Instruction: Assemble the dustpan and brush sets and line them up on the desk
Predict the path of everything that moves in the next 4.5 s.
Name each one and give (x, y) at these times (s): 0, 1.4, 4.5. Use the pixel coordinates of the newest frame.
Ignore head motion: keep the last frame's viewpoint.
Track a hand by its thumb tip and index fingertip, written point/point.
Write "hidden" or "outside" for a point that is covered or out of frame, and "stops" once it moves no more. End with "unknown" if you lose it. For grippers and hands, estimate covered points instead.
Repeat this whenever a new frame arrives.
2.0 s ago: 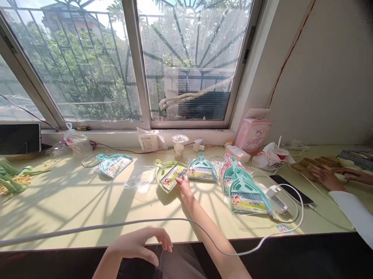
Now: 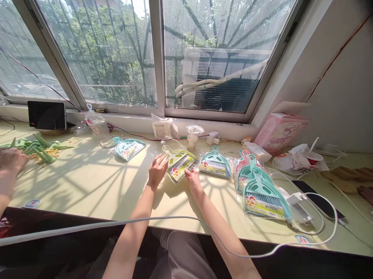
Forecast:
olive green dustpan and brush set: (179, 164) (190, 155) (203, 160)
clear plastic bag: (169, 153) (188, 160) (202, 162)
right hand: (183, 169)/(186, 167) (192, 162)/(193, 161) (215, 167)/(216, 161)

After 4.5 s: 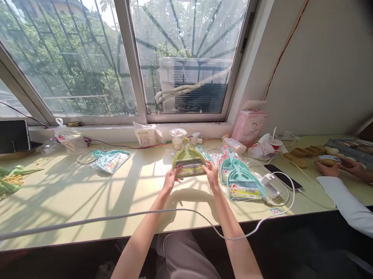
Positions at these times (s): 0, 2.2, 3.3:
olive green dustpan and brush set: (188, 160) (199, 163) (199, 163)
teal dustpan and brush set: (205, 156) (157, 159) (160, 169)
clear plastic bag: (188, 163) (199, 165) (199, 165)
yellow printed label card: hidden (166, 164) (165, 175)
right hand: (200, 165)/(201, 160) (161, 178)/(154, 171) (166, 168)/(171, 169)

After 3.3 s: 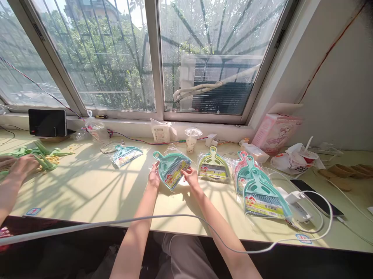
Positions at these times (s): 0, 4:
teal dustpan and brush set: (173, 168) (177, 177)
clear plastic bag: (171, 165) (104, 178)
yellow printed label card: (177, 174) (239, 181)
left hand: (155, 161)/(159, 159) (178, 166)/(176, 168)

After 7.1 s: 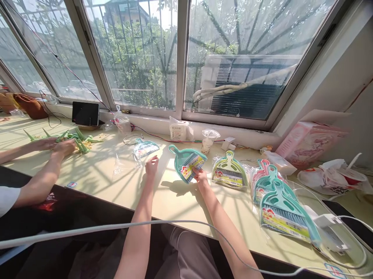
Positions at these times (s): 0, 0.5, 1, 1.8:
clear plastic bag: (126, 164) (138, 158) (161, 164) (176, 149)

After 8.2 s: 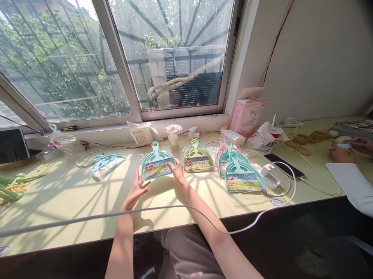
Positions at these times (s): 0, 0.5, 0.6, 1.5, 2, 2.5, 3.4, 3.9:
teal dustpan and brush set: (157, 163) (173, 161) (195, 161) (200, 157) (197, 155) (199, 150) (199, 155) (199, 155)
clear plastic bag: (157, 165) (173, 164) (195, 163) (200, 159) (197, 157) (200, 152) (199, 156) (199, 156)
yellow printed label card: (157, 169) (174, 171) (196, 170) (200, 164) (198, 163) (199, 159) (201, 162) (201, 162)
left hand: (152, 180)/(142, 163) (161, 172)/(155, 163) (182, 174)/(176, 160) (185, 160)/(185, 160) (193, 165)/(185, 155) (197, 157)/(189, 152) unknown
right hand: (166, 161)/(167, 153) (186, 174)/(186, 167) (202, 173)/(205, 167) (209, 166)/(209, 157) (204, 163)/(203, 154) (201, 160)/(196, 154) (184, 174)/(176, 178) (186, 174)/(179, 180)

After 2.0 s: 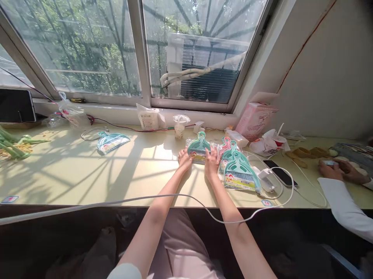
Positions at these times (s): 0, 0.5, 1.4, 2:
left hand: (193, 157)/(187, 146) (198, 150)/(191, 145) unknown
right hand: (205, 156)/(204, 148) (202, 154)/(198, 148) (184, 164)/(175, 166) (186, 164)/(178, 168)

